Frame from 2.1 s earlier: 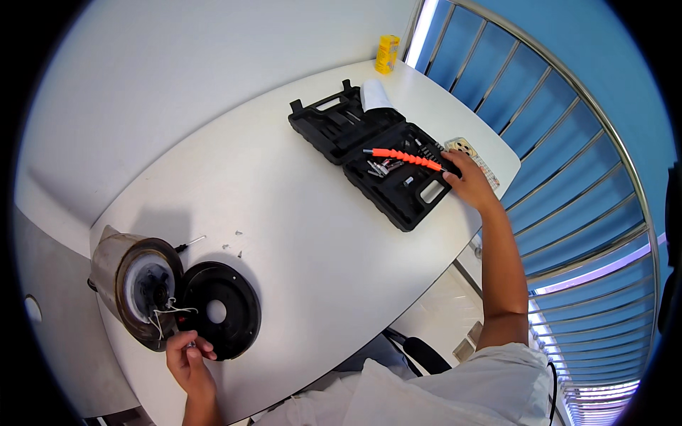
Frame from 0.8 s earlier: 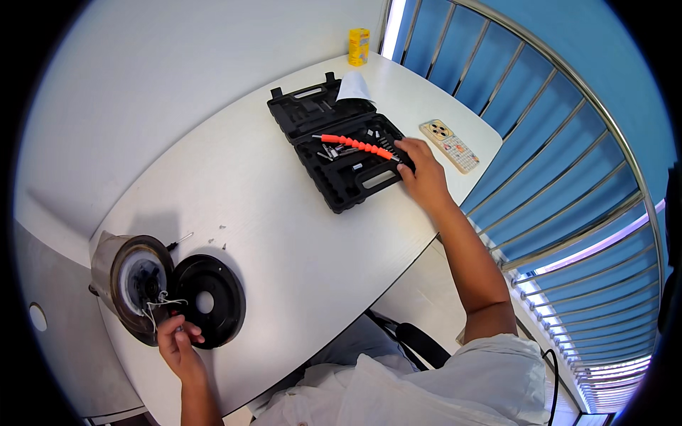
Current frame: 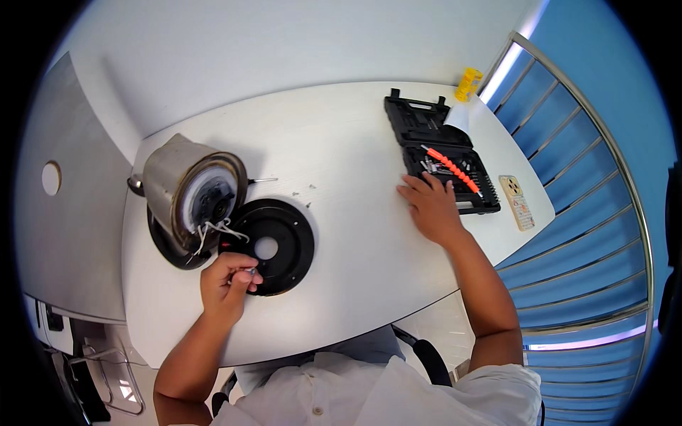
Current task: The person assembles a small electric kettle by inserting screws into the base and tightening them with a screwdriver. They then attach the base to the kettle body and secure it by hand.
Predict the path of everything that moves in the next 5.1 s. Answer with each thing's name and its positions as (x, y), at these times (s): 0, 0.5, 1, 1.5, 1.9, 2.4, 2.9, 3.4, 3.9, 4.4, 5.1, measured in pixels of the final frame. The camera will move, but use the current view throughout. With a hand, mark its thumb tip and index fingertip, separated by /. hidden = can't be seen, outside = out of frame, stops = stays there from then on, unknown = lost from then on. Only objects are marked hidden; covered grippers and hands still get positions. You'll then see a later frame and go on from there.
small metal socket bit: (252, 272) (261, 257) (287, 211) (343, 174) (338, 179) (332, 190) (327, 206) (327, 201) (330, 203) (325, 216) (311, 218)
left hand: (247, 270)/(252, 263) (252, 255)/(254, 227) (268, 251)/(259, 218) (269, 251)/(263, 221) (269, 255)/(265, 228) (262, 255)/(259, 231) (261, 259)/(263, 237) (261, 260)/(262, 240) (259, 256)/(260, 236) (259, 258)/(261, 240) (243, 260)/(247, 243)
right hand: (414, 208)/(403, 189) (338, 236)/(320, 210) (304, 206)/(299, 200) (346, 168)/(339, 162) (343, 168)/(338, 170) (333, 187)/(322, 182) (331, 209)/(323, 203) (335, 208)/(323, 201) (328, 207)/(326, 200) (323, 218)/(320, 219) (309, 225)/(303, 206)

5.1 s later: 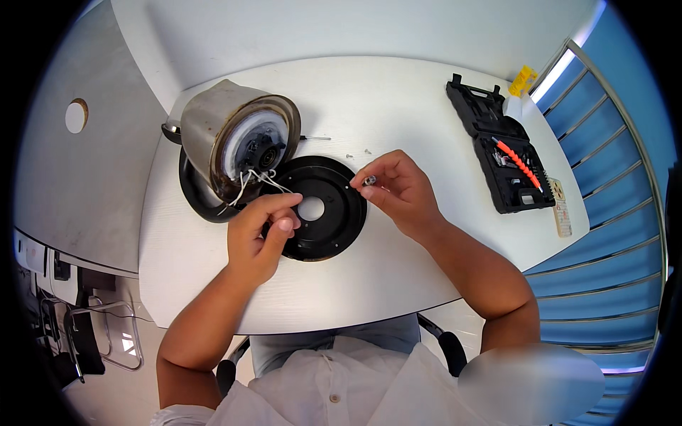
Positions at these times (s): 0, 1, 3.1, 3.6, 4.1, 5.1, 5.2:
steel kettle body with black handle: (237, 137) (237, 137) (237, 137) (237, 137) (239, 136) (225, 137) (217, 134)
black-handled screwdriver: (308, 137) (308, 137) (308, 137) (308, 137) (308, 137) (329, 118) (355, 95)
left hand: (288, 217)/(295, 198) (290, 215)/(296, 197) (179, 148)/(173, 135) (190, 154)/(178, 138) (191, 160)/(174, 159) (224, 223)/(213, 204) (221, 219)/(208, 196)
right hand: (365, 189)/(362, 167) (366, 184)/(361, 172) (404, 151)/(400, 146) (376, 224)/(350, 180) (360, 249)/(355, 232) (338, 124)/(338, 118) (360, 107)/(359, 103)

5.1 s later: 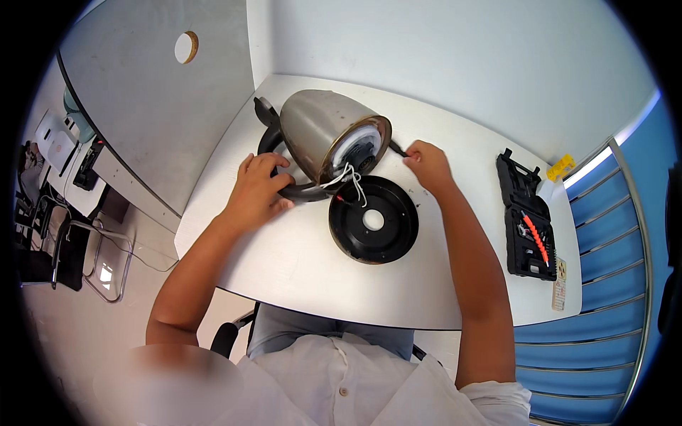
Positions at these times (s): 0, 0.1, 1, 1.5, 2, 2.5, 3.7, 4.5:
steel kettle body with black handle: (328, 136) (325, 132) (314, 145) (352, 155) (342, 156) (333, 153) (314, 141) (323, 139)
round black kettle base cover: (373, 219) (376, 211) (394, 171) (392, 169) (379, 175) (381, 182) (377, 160) (367, 153)
black-handled screwdriver: (403, 153) (432, 144) (437, 187) (430, 199) (401, 216) (397, 227) (371, 192) (356, 205)
left hand: (290, 206)/(289, 185) (289, 201)/(288, 177) (311, 129)/(288, 116) (360, 128)/(328, 115) (339, 166)/(306, 146) (309, 166)/(287, 151) (303, 150)/(289, 125) (312, 156)/(286, 113)
right hand: (407, 160)/(409, 156) (431, 154)/(431, 150) (435, 191)/(435, 182) (415, 201)/(413, 195) (388, 218)/(387, 186) (386, 223)/(379, 206) (353, 197)/(380, 174) (347, 201)/(366, 169)

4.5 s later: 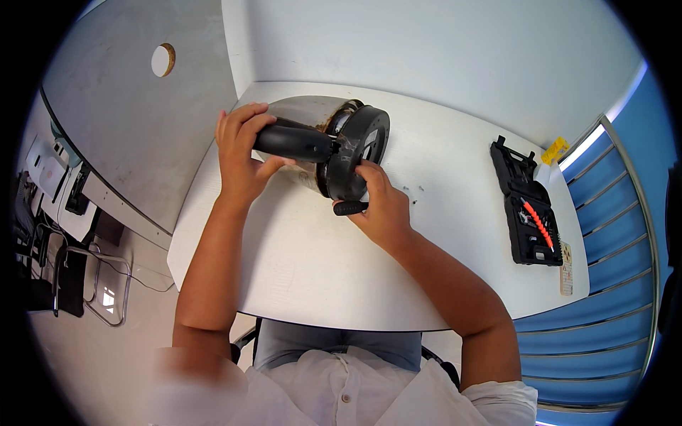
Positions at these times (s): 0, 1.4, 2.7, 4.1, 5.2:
steel kettle body with black handle: (309, 141) (304, 135) (297, 134) (325, 133) (319, 133)
round black kettle base cover: (358, 153) (355, 144) (356, 143) (399, 132) (405, 129)
black-handled screwdriver: (351, 208) (358, 206) (348, 220) (423, 176) (429, 189)
left hand: (300, 160)/(270, 117) (302, 154)/(267, 117) (278, 149)/(248, 111) (307, 148)/(273, 117) (312, 151)/(275, 118)
right hand: (341, 204)/(358, 169) (340, 193)/(358, 152) (330, 202)/(337, 162) (410, 160)/(407, 127) (418, 181)/(425, 133)

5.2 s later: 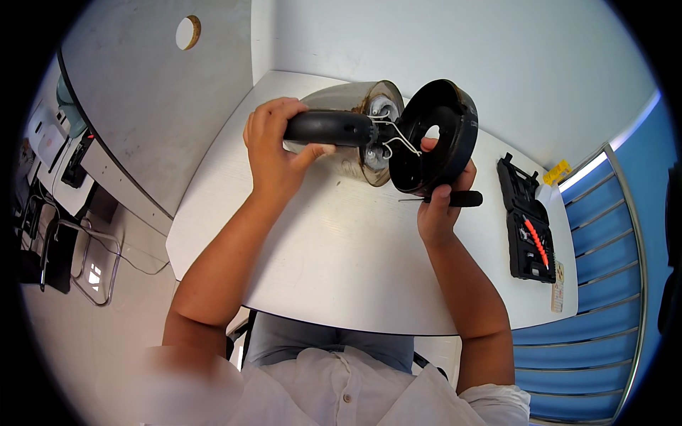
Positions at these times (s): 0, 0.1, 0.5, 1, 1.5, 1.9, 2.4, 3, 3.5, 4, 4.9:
steel kettle body with black handle: (347, 130) (348, 130) (347, 130) (349, 130) (347, 128) (335, 126) (335, 131) (337, 128) (353, 129) (349, 134) (325, 126)
round black kettle base cover: (434, 138) (432, 139) (436, 137) (454, 138) (457, 131) (402, 137) (393, 137) (390, 143) (432, 126) (423, 137) (401, 149)
black-handled screwdriver: (450, 199) (447, 201) (454, 199) (446, 216) (454, 216) (411, 216) (407, 213) (400, 206) (456, 182) (437, 190) (417, 194)
left hand: (338, 148)/(304, 109) (338, 149)/(306, 109) (335, 145)/(301, 107) (330, 139)/(294, 103) (328, 137)/(293, 102) (323, 133)/(285, 97) (324, 141)/(292, 102) (325, 141)/(286, 101) (333, 139)/(299, 102) (328, 141)/(323, 97) (359, 163)/(359, 159)
right hand: (443, 191)/(450, 145) (435, 196)/(447, 146) (448, 193)/(453, 145) (421, 204)/(467, 155) (432, 205)/(461, 148) (398, 196)/(400, 164) (385, 194)/(396, 150) (375, 193)/(392, 149) (455, 167)/(445, 128) (428, 177)/(431, 142) (402, 181)/(413, 149)

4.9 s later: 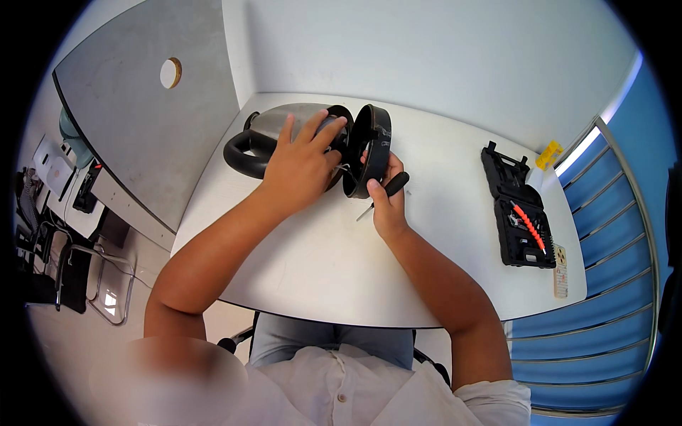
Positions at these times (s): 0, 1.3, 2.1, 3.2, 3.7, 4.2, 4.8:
round black kettle base cover: (367, 151) (359, 157) (362, 147) (354, 148) stops
black-handled screwdriver: (387, 192) (373, 195) (374, 203) (354, 222) (356, 216) (367, 218) (353, 218)
left hand: (328, 169)/(327, 166) (285, 190)/(272, 168) (300, 177)/(275, 145) (287, 178)/(259, 140) (290, 178)/(263, 142) (284, 170)/(259, 138) (277, 174)/(258, 138)
right hand: (369, 181)/(380, 150) (351, 188)/(371, 150) (348, 192)/(364, 156) (330, 206)/(338, 167) (337, 199)/(344, 163) (338, 199)/(349, 165) (326, 200)/(339, 161)

